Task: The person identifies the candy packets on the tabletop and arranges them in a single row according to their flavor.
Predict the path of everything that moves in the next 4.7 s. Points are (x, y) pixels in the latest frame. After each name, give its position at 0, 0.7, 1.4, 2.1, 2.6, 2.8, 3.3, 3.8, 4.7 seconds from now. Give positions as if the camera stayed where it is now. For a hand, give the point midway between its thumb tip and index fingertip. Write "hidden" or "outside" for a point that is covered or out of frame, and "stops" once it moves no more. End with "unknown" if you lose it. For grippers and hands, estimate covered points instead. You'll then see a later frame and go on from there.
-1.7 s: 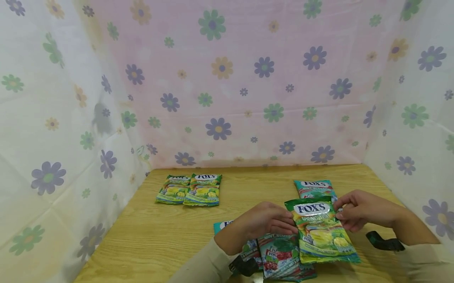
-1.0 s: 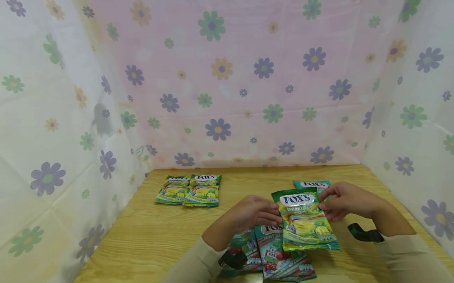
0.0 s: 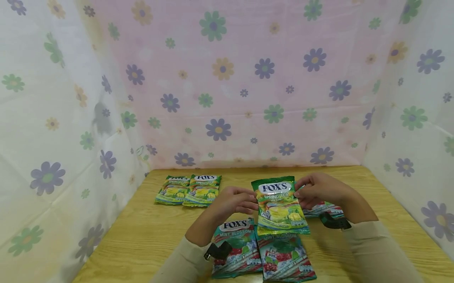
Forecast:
green and yellow Fox's candy packet: (279, 206) (263, 195) (250, 188) (241, 181) (236, 185) (236, 187) (236, 189) (232, 189) (227, 189)
left hand: (251, 195) (240, 188) (228, 182) (220, 178) (218, 181) (218, 182) (218, 184) (216, 184) (211, 184)
right hand: (290, 192) (273, 182) (263, 179) (253, 181) (246, 188) (246, 190) (244, 190) (239, 189) (234, 189)

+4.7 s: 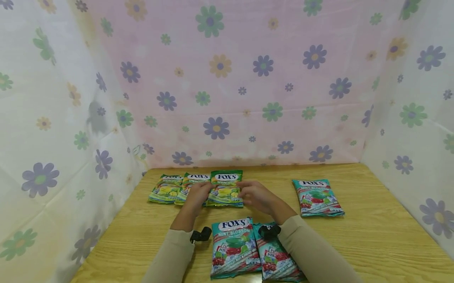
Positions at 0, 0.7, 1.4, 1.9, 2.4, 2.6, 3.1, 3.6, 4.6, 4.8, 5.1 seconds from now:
left hand: (209, 183) (209, 181) (212, 179) (233, 175) (263, 172) (277, 173) (291, 180) (288, 184) stops
right hand: (232, 188) (234, 188) (241, 189) (258, 184) (288, 175) (297, 173) (317, 176) (323, 184) (326, 185) (324, 186) (319, 185)

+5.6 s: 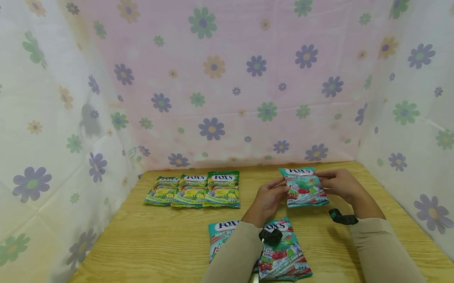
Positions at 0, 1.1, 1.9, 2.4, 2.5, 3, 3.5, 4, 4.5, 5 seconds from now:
teal Fox's Mint Blossom candy packet: (304, 187) (283, 178) (262, 178) (258, 183) (256, 184) (255, 187) stops
left hand: (283, 182) (261, 174) (241, 177) (236, 179) (235, 179) stops
right hand: (311, 178) (294, 167) (275, 173) (271, 180) (269, 181) (267, 185) stops

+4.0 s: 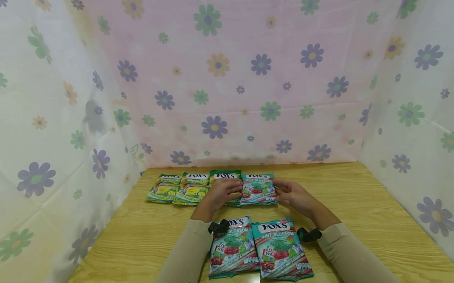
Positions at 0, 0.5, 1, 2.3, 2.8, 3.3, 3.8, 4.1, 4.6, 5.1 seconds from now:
left hand: (235, 180) (236, 182) (236, 181) (241, 193) (242, 213) (247, 233) (251, 239) (252, 241) (254, 239) (256, 232)
right hand: (269, 188) (270, 188) (270, 188) (284, 195) (302, 215) (305, 227) (295, 233) (293, 235) (293, 234) (295, 228)

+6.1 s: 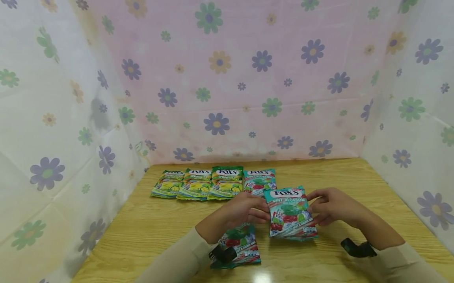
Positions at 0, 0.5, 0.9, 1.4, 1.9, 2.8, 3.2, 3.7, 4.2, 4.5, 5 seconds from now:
teal Fox's Mint Blossom candy packet: (291, 213) (292, 199) (292, 191) (294, 180) (292, 175) (292, 185) stops
left hand: (263, 204) (265, 187) (268, 180) (270, 175) (270, 171) (269, 177) stops
right hand: (302, 203) (305, 191) (305, 184) (307, 177) (305, 176) (304, 184) stops

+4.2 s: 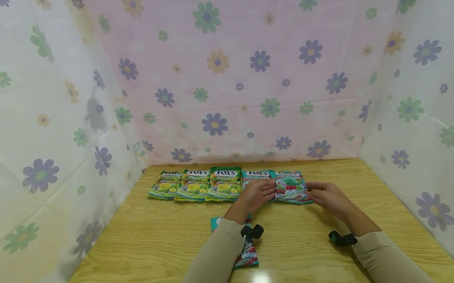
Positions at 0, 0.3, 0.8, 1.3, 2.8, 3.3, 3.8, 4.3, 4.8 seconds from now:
teal Fox's Mint Blossom candy packet: (244, 247) (244, 247) (244, 247) (244, 247) (231, 243) (235, 243) (252, 242) (254, 241) (255, 240)
left hand: (268, 180) (268, 180) (267, 178) (260, 179) (223, 215) (228, 220) (241, 219) (230, 221) (233, 233)
right hand: (302, 187) (302, 187) (302, 187) (302, 186) (273, 206) (269, 213) (269, 216) (269, 219) (269, 223)

